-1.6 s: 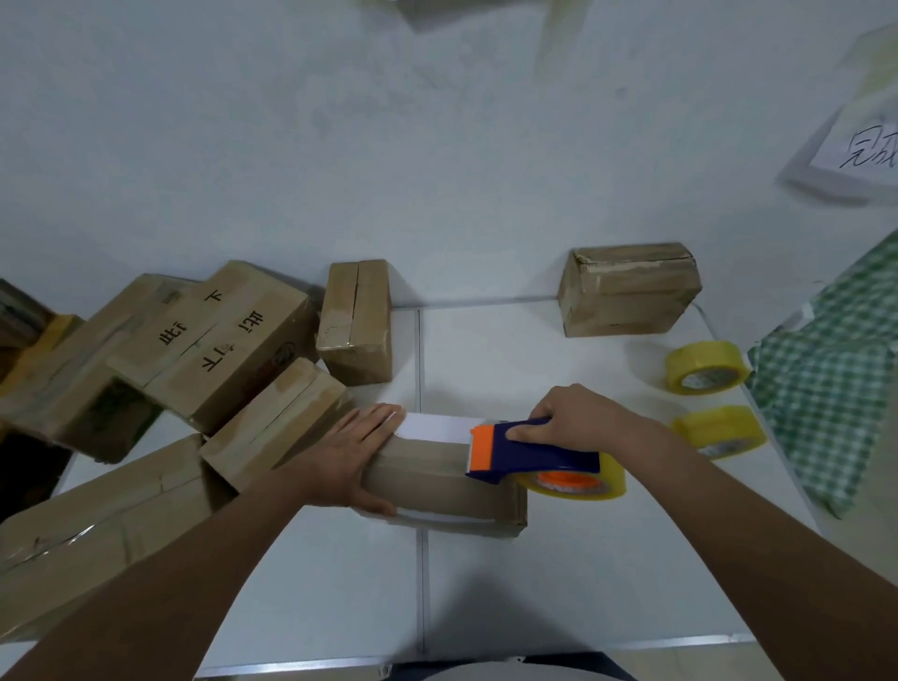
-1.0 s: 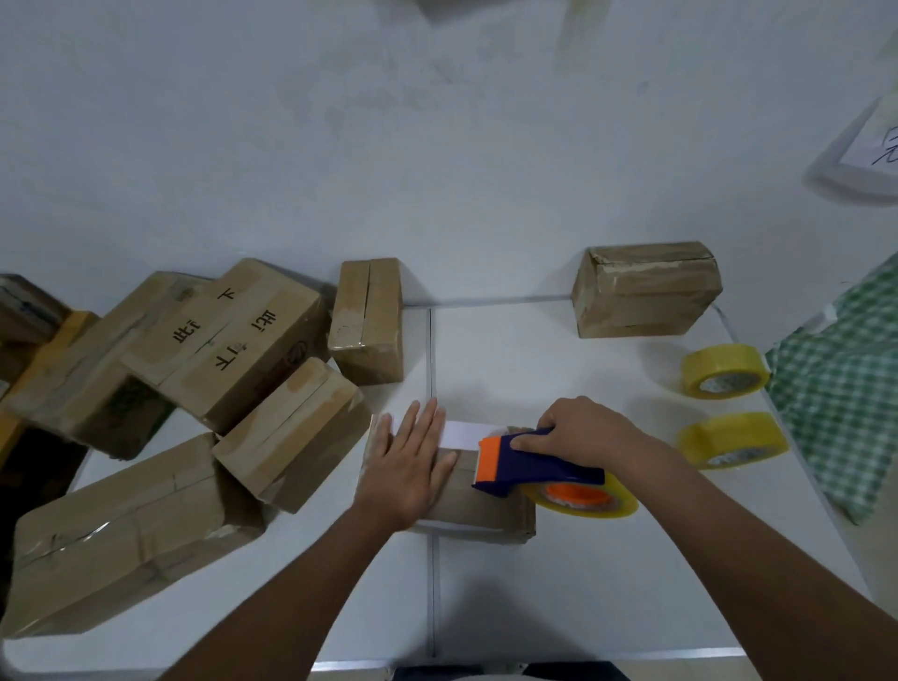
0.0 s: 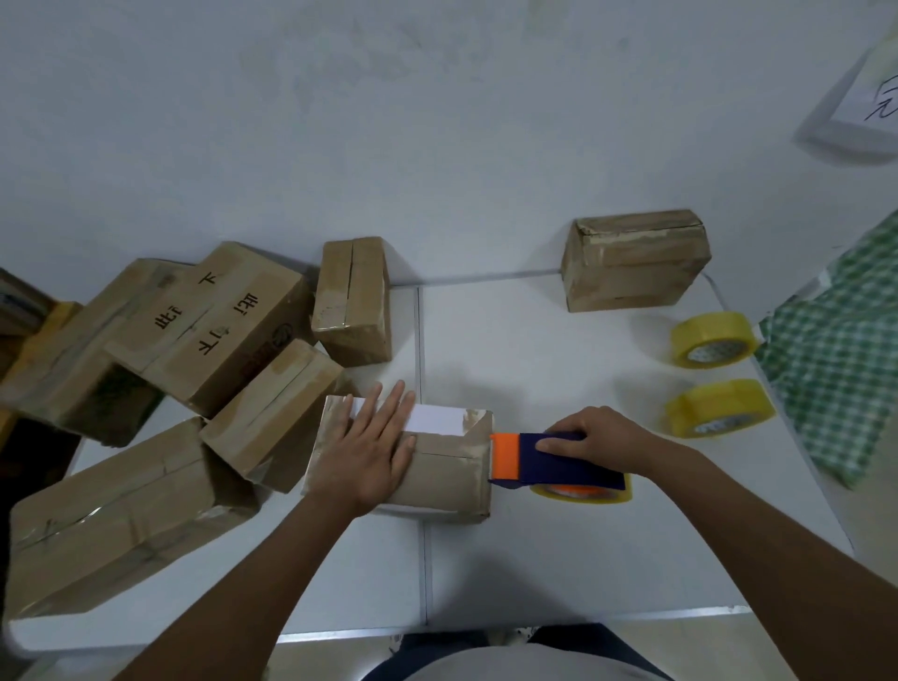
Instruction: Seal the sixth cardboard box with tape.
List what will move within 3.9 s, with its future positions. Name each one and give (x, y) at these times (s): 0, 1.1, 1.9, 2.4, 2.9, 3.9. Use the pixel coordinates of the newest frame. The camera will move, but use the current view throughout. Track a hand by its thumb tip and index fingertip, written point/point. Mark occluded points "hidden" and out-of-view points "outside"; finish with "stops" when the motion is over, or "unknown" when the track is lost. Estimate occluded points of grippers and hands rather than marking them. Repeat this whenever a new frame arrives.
cardboard box with white label: (407, 456) (398, 420) (400, 419) (402, 422) (429, 407) (417, 399)
blue and orange tape dispenser: (558, 465) (535, 484) (537, 485) (570, 456) (540, 464) (537, 458)
left hand: (410, 437)/(404, 395) (463, 430)/(471, 391) (485, 442)/(475, 392) (477, 468)/(475, 411) (441, 497)/(453, 427) (384, 486)/(411, 440)
right hand: (537, 439)/(535, 442) (537, 460)/(529, 454) (525, 465)/(533, 466) (565, 439)/(581, 442) (541, 471)/(523, 464) (516, 479)/(537, 466)

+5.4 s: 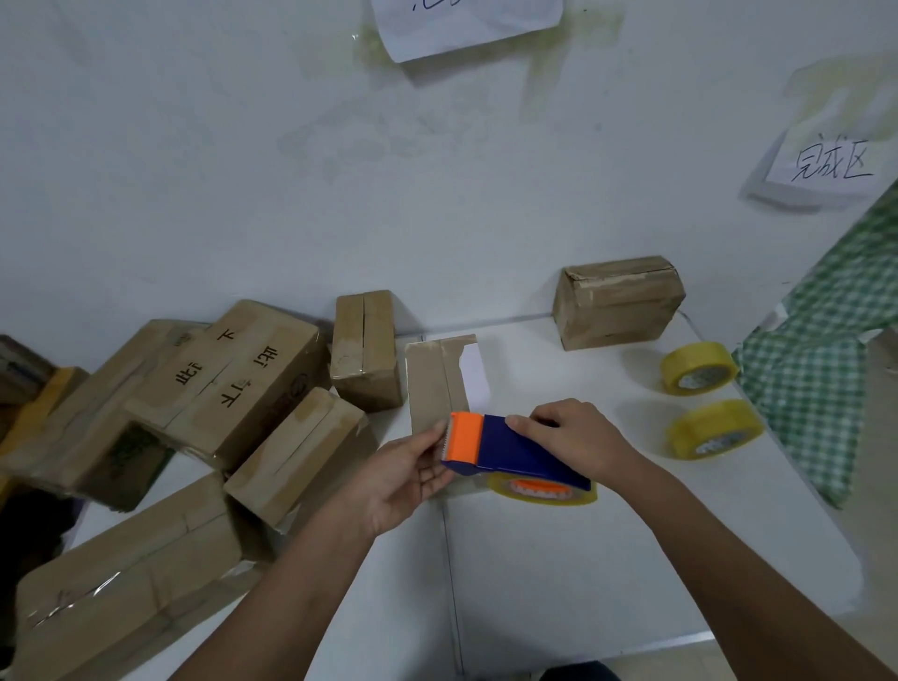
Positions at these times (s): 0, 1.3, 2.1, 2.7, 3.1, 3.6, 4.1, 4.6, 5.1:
blue and orange tape dispenser: (519, 456) (575, 445) (589, 448) (578, 441) (565, 452) (549, 462) stops
left hand: (446, 420)/(458, 434) (392, 451)/(403, 455) (384, 439)/(394, 444) (416, 448)/(397, 455) (410, 449)/(383, 451) (399, 442)/(378, 448) (362, 419)/(355, 459) (425, 477)/(431, 460) (492, 432)/(489, 415)
right hand: (509, 413)/(519, 429) (547, 404)/(583, 434) (560, 406)/(598, 432) (548, 406)/(594, 425) (537, 418)/(578, 443) (526, 426)/(565, 453) (521, 427)/(562, 454) (525, 427)/(562, 455) (531, 428)/(567, 458)

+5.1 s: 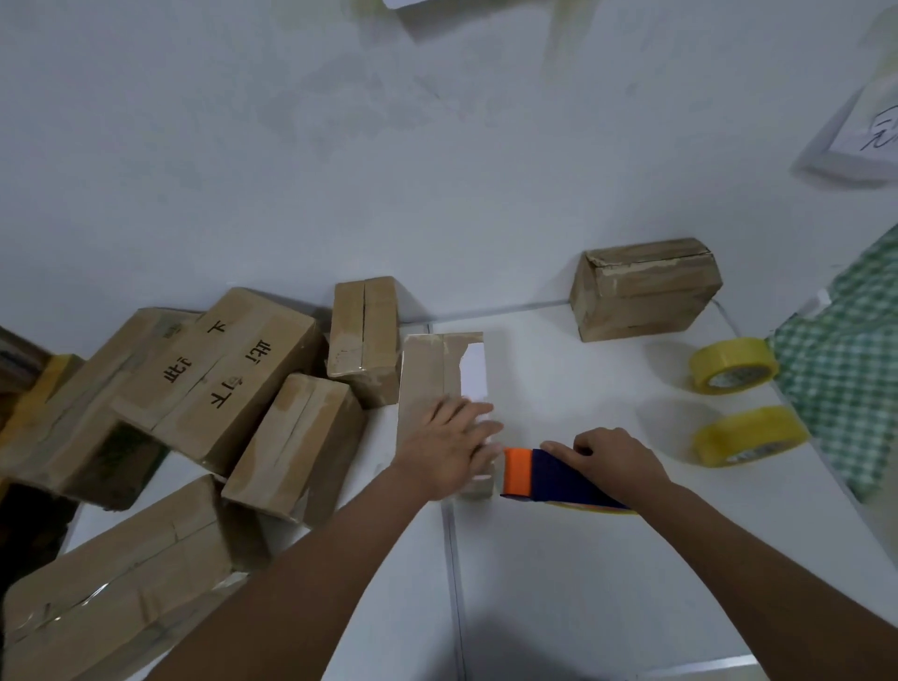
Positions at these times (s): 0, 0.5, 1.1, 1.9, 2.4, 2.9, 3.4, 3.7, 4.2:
cardboard box with white label: (445, 407) (444, 410) (445, 411) (446, 414) (444, 415) (445, 418) (445, 421) (441, 432) (440, 430)
blue and orange tape dispenser: (565, 479) (577, 479) (563, 474) (569, 455) stops
left hand: (501, 445)/(499, 420) (496, 448)/(499, 413) (495, 448)/(498, 415) (491, 446)/(501, 416) (488, 446)/(502, 418) (476, 430)/(490, 409) (459, 499)/(473, 440) (461, 521)/(470, 462) (484, 508)/(474, 456)
right hand: (545, 439)/(584, 472) (564, 460)/(592, 466) (561, 464)/(584, 456) (544, 454)/(543, 435) (530, 442)/(507, 472) (532, 474)/(531, 487) (536, 470)/(530, 484) (532, 480)/(525, 496) (531, 473)/(522, 493)

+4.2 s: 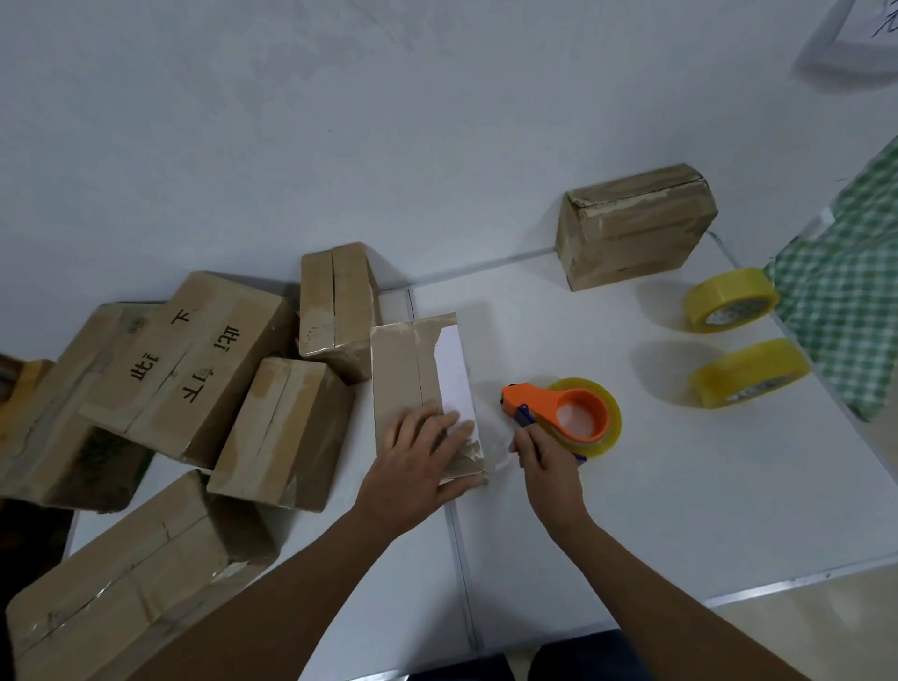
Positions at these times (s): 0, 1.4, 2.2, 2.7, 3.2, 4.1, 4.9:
cardboard box with white label: (425, 400) (416, 397) (398, 421) (395, 420) (398, 415) (404, 412) (399, 419)
left hand: (476, 476)/(462, 424) (474, 471)/(461, 422) (328, 457)/(341, 445) (352, 492)/(362, 487) (354, 482)/(365, 484) (381, 499)/(382, 464) (373, 499)/(381, 477)
right hand: (523, 435)/(514, 457) (468, 433)/(469, 413) (391, 485)/(395, 419) (388, 494)/(387, 427) (389, 492)/(386, 426) (387, 491)/(389, 428) (393, 459)/(395, 401)

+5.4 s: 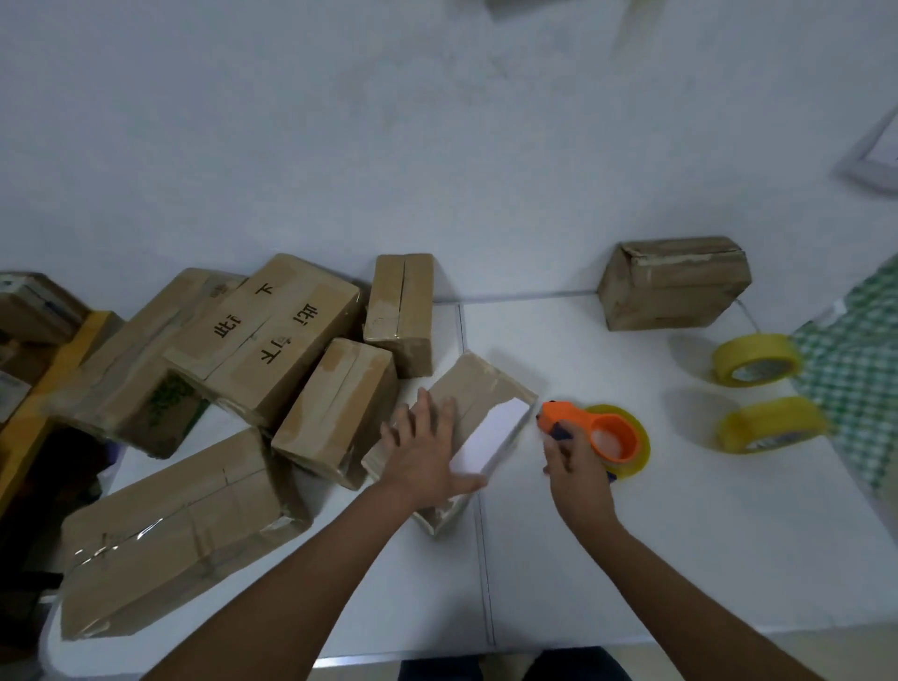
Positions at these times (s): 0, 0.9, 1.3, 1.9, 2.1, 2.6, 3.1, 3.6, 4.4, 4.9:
cardboard box with white label: (452, 440) (495, 434) (482, 412) (481, 407) stops
blue and orange tape dispenser: (595, 437) (595, 437) (594, 434) (596, 431) (588, 414) (582, 445) (572, 448) (574, 450) (574, 448) (610, 459)
left hand: (486, 480)/(449, 394) (500, 493)/(488, 439) (489, 478)/(479, 423) (479, 479)/(476, 420) (483, 471)/(481, 413) (488, 405)/(498, 415) (517, 408)/(525, 415) (518, 416)/(524, 428) (515, 423)/(528, 428) (413, 412)/(423, 412)
right hand: (549, 438)/(552, 424) (546, 473)/(551, 461) (574, 453)/(567, 439) (588, 440)/(598, 441) (609, 418)/(607, 421) (605, 398)/(605, 427) (581, 402)/(586, 415) (578, 402)/(582, 413) (573, 403)/(582, 413) (588, 421)/(612, 436)

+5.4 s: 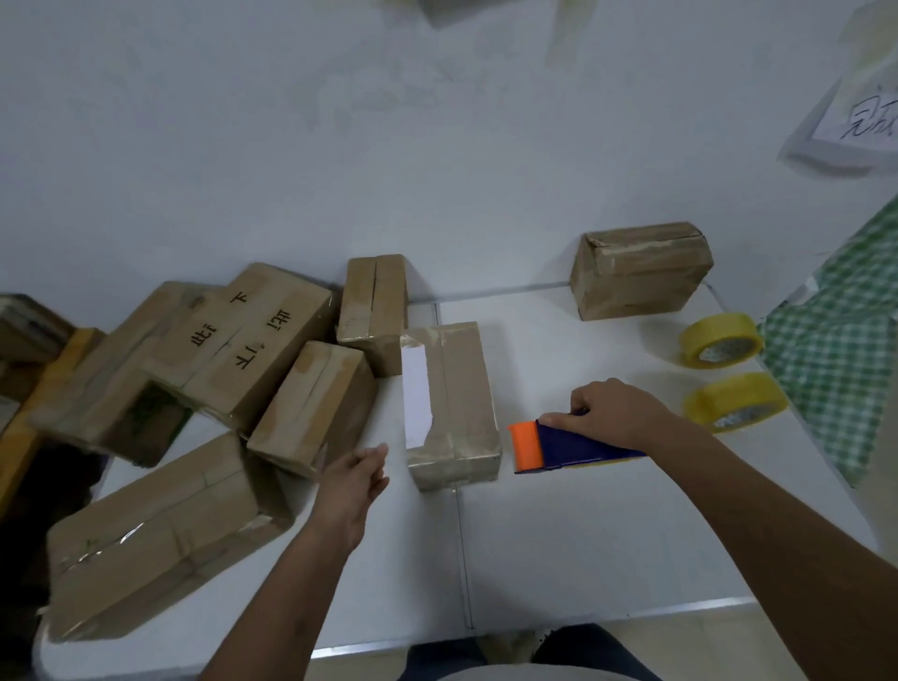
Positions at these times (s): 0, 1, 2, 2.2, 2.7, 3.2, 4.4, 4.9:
blue and orange tape dispenser: (575, 445) (558, 441) (549, 463) (549, 463) (594, 473) (559, 462) (574, 436) (574, 436)
left hand: (386, 449)/(385, 461) (413, 451)/(390, 465) (459, 437)/(467, 427) (478, 433)/(483, 397) (476, 434)/(480, 399) (476, 438)/(480, 401) (481, 438)/(484, 402) (475, 473)/(487, 422)
right hand: (539, 411)/(576, 423) (524, 413)/(563, 425) (515, 432)/(550, 446) (522, 435)/(553, 448) (568, 444)/(606, 465) (551, 455)/(574, 446) (513, 462)/(513, 484) (518, 469)/(524, 490)

